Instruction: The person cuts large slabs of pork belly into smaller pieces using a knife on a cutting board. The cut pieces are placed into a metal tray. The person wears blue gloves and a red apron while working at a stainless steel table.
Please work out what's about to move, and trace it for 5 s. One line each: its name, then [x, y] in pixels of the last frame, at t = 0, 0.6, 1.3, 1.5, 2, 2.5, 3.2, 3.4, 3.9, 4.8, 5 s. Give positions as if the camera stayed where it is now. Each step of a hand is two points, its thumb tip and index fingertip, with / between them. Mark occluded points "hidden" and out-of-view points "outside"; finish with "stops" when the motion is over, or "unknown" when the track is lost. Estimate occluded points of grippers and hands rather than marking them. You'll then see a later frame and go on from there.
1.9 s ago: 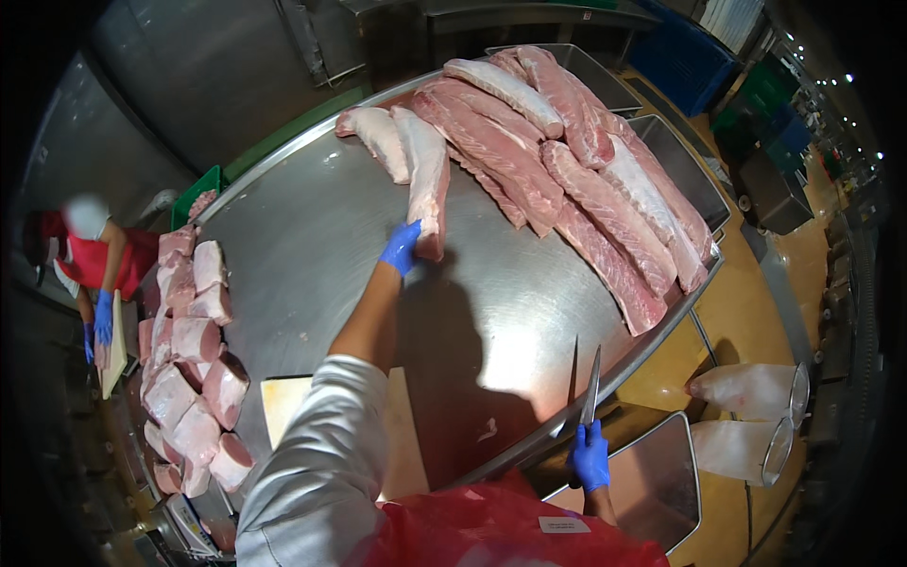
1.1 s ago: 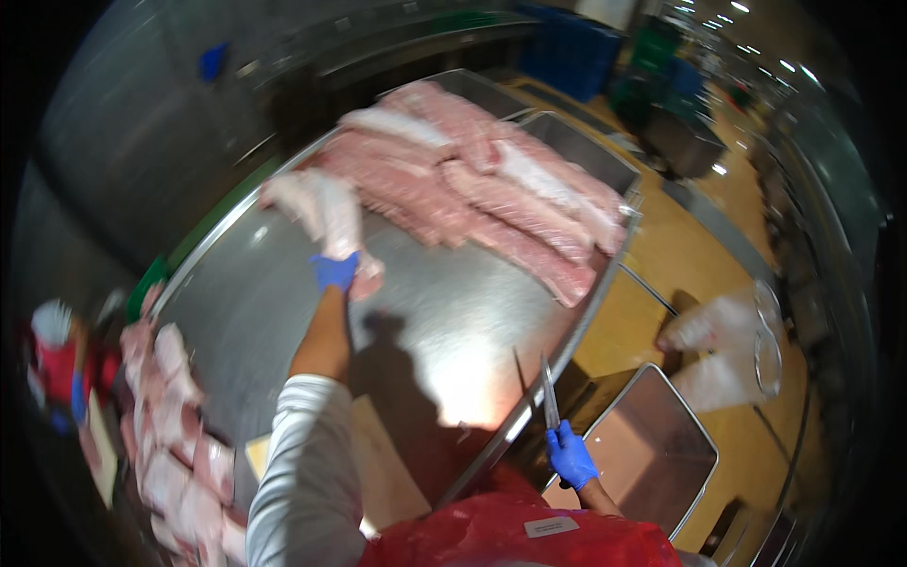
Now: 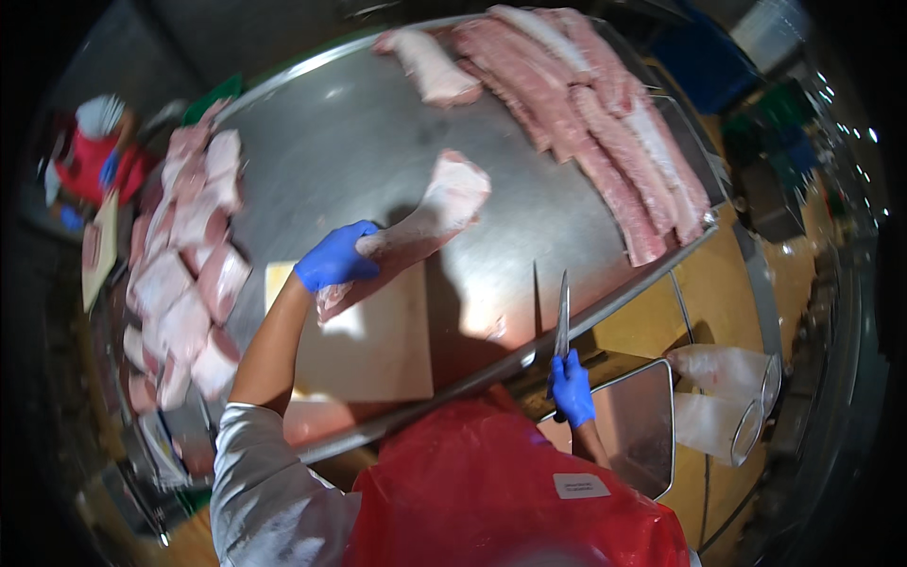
black-handled butcher knife: [563, 332] [410, 325] [415, 325] [354, 293] [475, 353] [490, 325] [401, 344] [397, 325] [355, 309] [407, 337] [394, 334]
long fat-covered pork slab: [417, 235] [373, 297] [381, 288] [391, 279] [416, 259] [423, 252] [352, 310] [352, 301] [347, 296] [290, 292] [290, 292]
cut pork chunk: hidden hidden hidden [334, 342] [213, 296] hidden hidden hidden hidden hidden hidden
cut pork chunk: hidden hidden hidden hidden hidden hidden hidden hidden [338, 352] [236, 297] [237, 270]
left hand: [375, 274]/[374, 240] [282, 366]/[256, 348] [368, 333]/[331, 289] [355, 323]/[326, 288] [205, 272]/[206, 278] [422, 286]/[390, 227] [358, 363]/[298, 327] [377, 354]/[314, 324] [372, 348]/[316, 321] [239, 333]/[251, 312] [253, 324]/[241, 317]
right hand: [555, 359]/[557, 366] [428, 356]/[437, 350] [431, 360]/[437, 351] [374, 315]/[382, 309] [496, 384]/[503, 381] [492, 357]/[503, 354] [431, 364]/[436, 360] [430, 340]/[432, 330] [370, 317]/[371, 310] [435, 363]/[441, 357] [417, 360]/[426, 352]

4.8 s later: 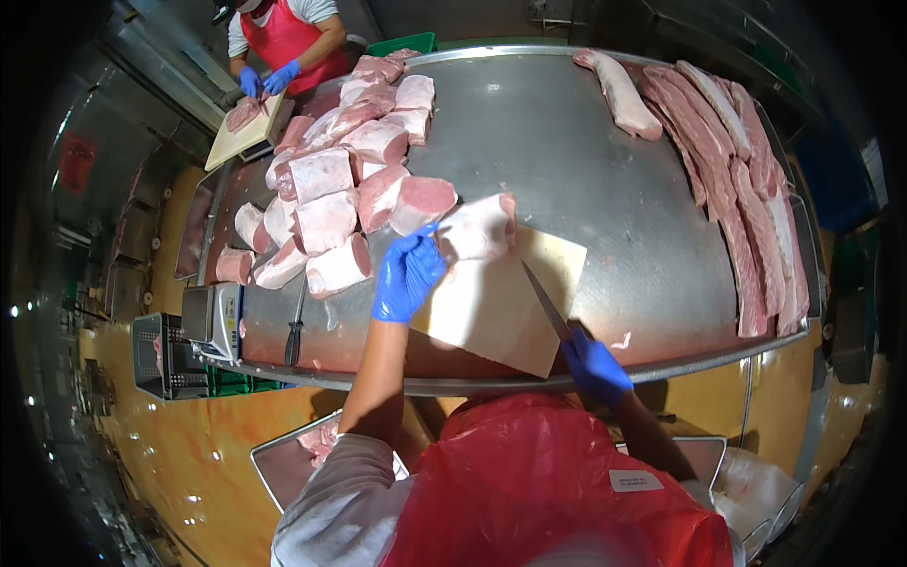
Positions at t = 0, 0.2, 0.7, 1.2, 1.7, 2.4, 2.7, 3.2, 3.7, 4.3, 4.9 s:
black-handled butcher knife: [553, 313] [545, 305] [613, 351] [615, 338] [486, 226] [528, 290] [566, 310] [621, 329] [659, 336] [699, 367] [709, 373]
long fat-covered pork slab: [476, 228] [476, 228] [476, 228] [476, 228] [459, 246] [453, 258] [459, 249] [443, 250] [404, 94] hidden hidden
long fat-covered pork slab: [621, 92] [621, 92] [621, 92] [621, 92] [621, 92] [621, 92] [621, 92] [621, 92] [621, 92] [612, 87] [594, 108]
cut pork chunk: [422, 206] [418, 188] [432, 184] [405, 193] [396, 237] [273, 88] [320, 103] [320, 103] [320, 103] hidden hidden
left hand: [410, 238]/[430, 225] [411, 241]/[398, 232] [450, 196]/[418, 158] [417, 187]/[380, 172] [420, 244]/[360, 220] [285, 97]/[231, 101] [496, 274]/[460, 219] [434, 231]/[440, 222] [421, 114]/[391, 108] [639, 116]/[598, 93] [599, 131]/[588, 127]
right hand: [567, 345]/[572, 343] [556, 335]/[564, 333] [611, 381]/[617, 385] [614, 365]/[619, 369] [476, 243]/[478, 251] [528, 322]/[531, 325] [562, 340]/[563, 344] [609, 353]/[608, 358] [645, 354]/[642, 359] [682, 383]/[679, 388] [692, 387]/[688, 390]

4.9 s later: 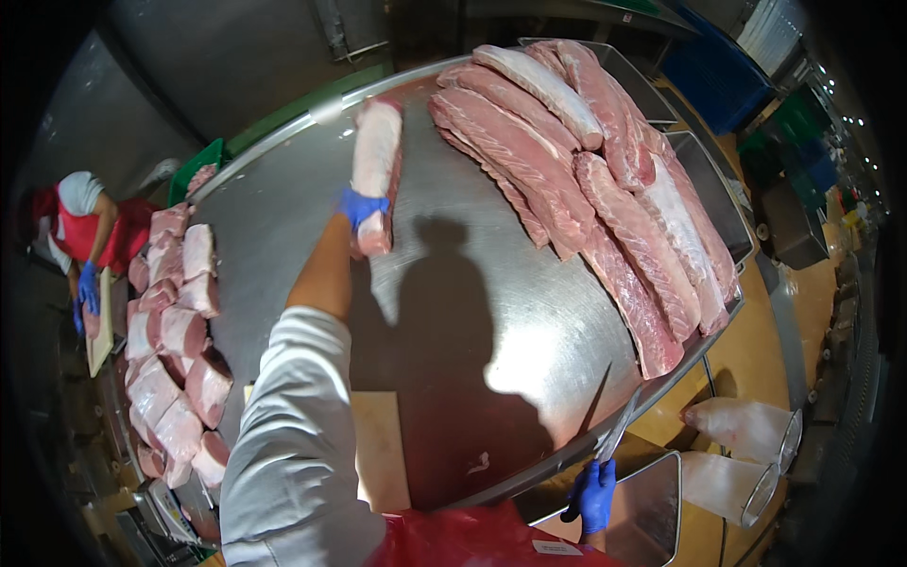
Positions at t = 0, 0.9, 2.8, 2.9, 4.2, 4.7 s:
black-handled butcher knife: [612, 439] [422, 460] [442, 462] [445, 461] [354, 463] [348, 464]
long fat-covered pork slab: [376, 173] [315, 464] [340, 411] [340, 411] [336, 462] [338, 461]
left hand: [388, 203]/[377, 200] [280, 489]/[242, 466] [123, 418]/[140, 400] [140, 407]/[150, 391] [306, 501]/[273, 464] [288, 481]/[257, 450]
right hand: [594, 463]/[590, 468] [436, 484]/[442, 480] [454, 489]/[460, 487] [456, 488]/[461, 487] [373, 487]/[376, 479] [371, 492]/[370, 475]

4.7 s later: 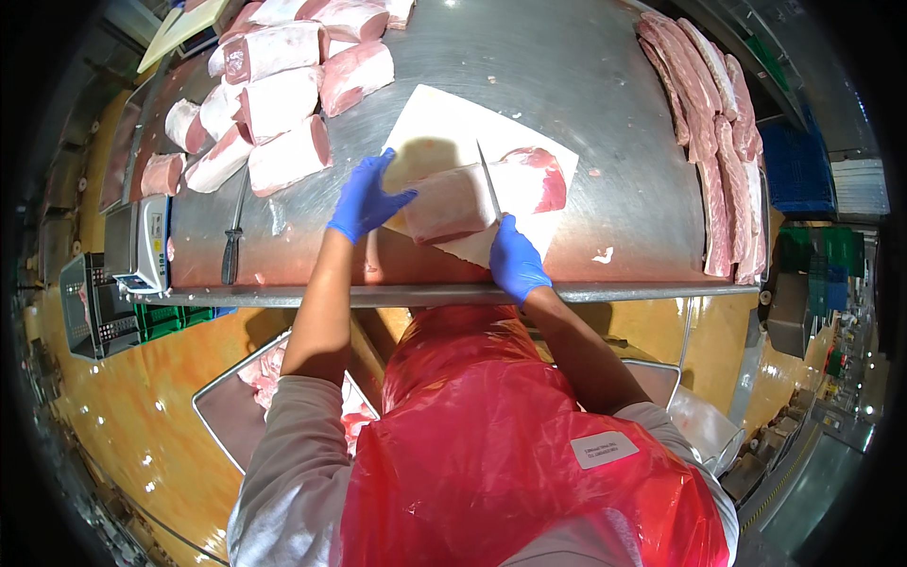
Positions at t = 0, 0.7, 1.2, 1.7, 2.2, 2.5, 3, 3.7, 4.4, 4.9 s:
black-handled butcher knife: [495, 201] [486, 172] [545, 288] [588, 248] [603, 240] [575, 228] [547, 193] [660, 320] [664, 340] [664, 332]
long fat-covered pork slab: [485, 194] [502, 183] [523, 180] [523, 180] [523, 170] [397, 194] [259, 409] hidden hidden hidden
long pink pork slab: [687, 85] [687, 85] [687, 85] [687, 85] [687, 85] [687, 85] [687, 85] [687, 85] [688, 94] [662, 84]
cut pork chunk: hidden [440, 219] [389, 185] [301, 34] [280, 19] stops
left hand: [413, 193]/[390, 148] [469, 220]/[462, 159] [407, 178]/[411, 165] [271, 23]/[290, 19] [524, 171]/[522, 139] [389, 183]/[414, 159] [267, 373]/[266, 356] [622, 161]/[626, 122] [671, 128]/[701, 126] [643, 130]/[660, 127]
right hand: [503, 240]/[508, 223] [503, 215]/[504, 210] [562, 319]/[566, 314] [582, 276]/[585, 282] [596, 271]/[598, 274] [572, 257]/[576, 260] [552, 222]/[556, 228] [644, 328]/[640, 334] [652, 342]/[646, 346] [648, 338]/[644, 343]

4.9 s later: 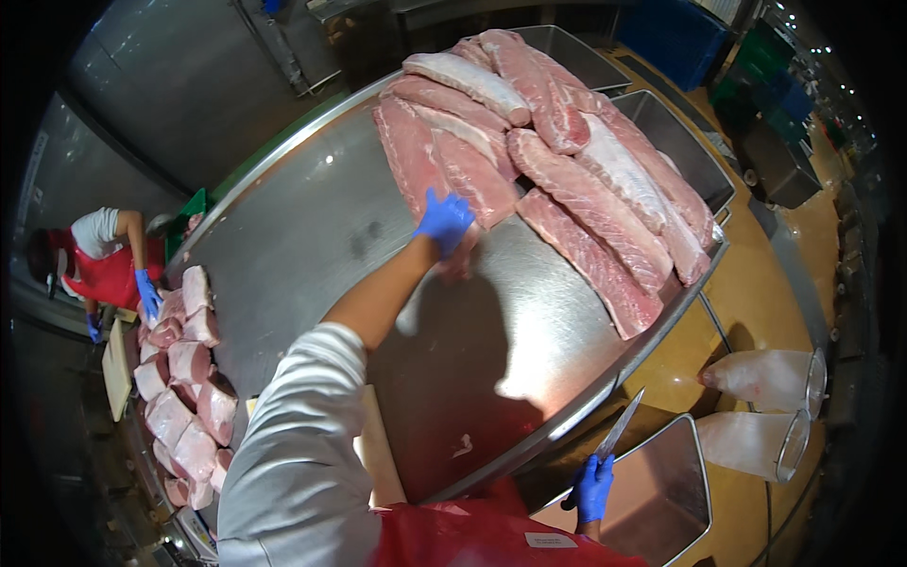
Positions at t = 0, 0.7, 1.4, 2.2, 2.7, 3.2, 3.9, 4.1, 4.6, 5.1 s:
black-handled butcher knife: [614, 435] [616, 433] [489, 440] [350, 458] [331, 451] [435, 464] [436, 439] [414, 438] [367, 451] [349, 444]
long pink pork slab: [422, 181] [339, 260] [309, 471] [312, 469] [311, 449] [310, 424] [317, 403] [321, 409] [316, 454] [327, 442]
cut pork chunk: hidden hidden hidden hidden [325, 492] [281, 505] [160, 388] stops
left hand: [451, 246]/[468, 219] [349, 283]/[348, 279] [316, 490]/[339, 485] [347, 498]/[284, 471] [340, 486]/[290, 466] [262, 507]/[269, 488] [356, 421]/[293, 385] [345, 433]/[297, 397] [319, 492]/[273, 472] [354, 473]/[295, 452]
right hand: [594, 457]/[592, 463] [599, 454]/[596, 457] [492, 460]/[497, 462] [369, 476]/[374, 470] [358, 469]/[361, 459] [455, 494]/[463, 488] [450, 467]/[456, 465] [431, 463]/[439, 461] [392, 466]/[395, 456] [369, 457]/[374, 447]

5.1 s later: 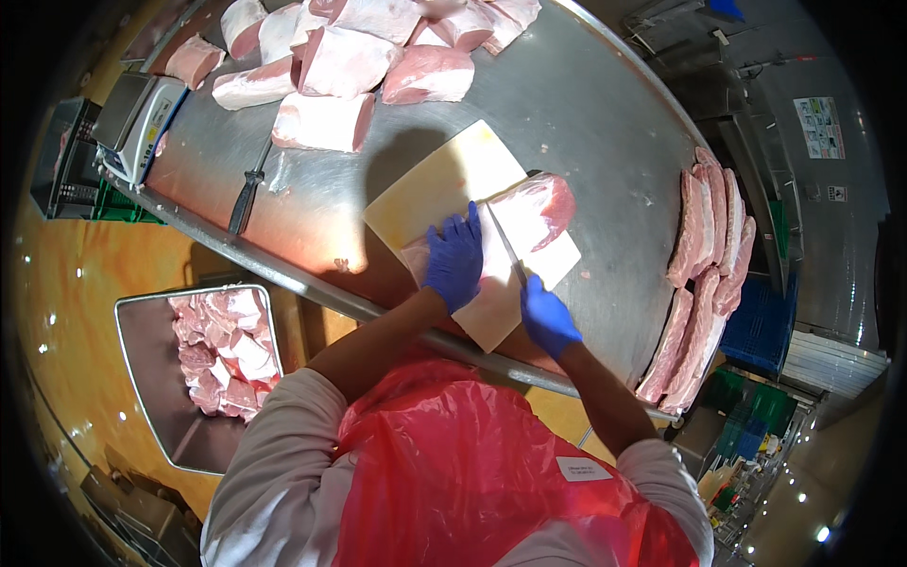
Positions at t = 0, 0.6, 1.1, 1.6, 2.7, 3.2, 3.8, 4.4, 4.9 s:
black-handled butcher knife: [513, 259] [534, 338] [534, 322] [545, 333] [557, 363] [560, 428] [566, 444] [557, 453] [566, 451]
long pink pork slab: [489, 232] [526, 212] [526, 212] [533, 203] hidden hidden hidden hidden hidden
long pink pork slab: [699, 329] [699, 329] [699, 329] [699, 329] [699, 329] [699, 329] [690, 331] [679, 330] [677, 296]
cut pork chunk: hidden [413, 224] [383, 5] outside outside hidden hidden hidden hidden
left hand: [477, 277]/[470, 207] [434, 235]/[417, 198] outside [545, 191]/[535, 177] [574, 229]/[589, 205] [630, 324]/[655, 316] [656, 372]/[676, 388] [622, 370]/[646, 364] [648, 319]/[679, 279]
right hand: [525, 289]/[530, 286] [546, 372]/[550, 366] [524, 353]/[527, 355] [530, 360]/[532, 366] [539, 378]/[539, 382] [547, 430]/[541, 433] [554, 444]/[547, 446] [544, 454]/[537, 455] [551, 452]/[544, 454]

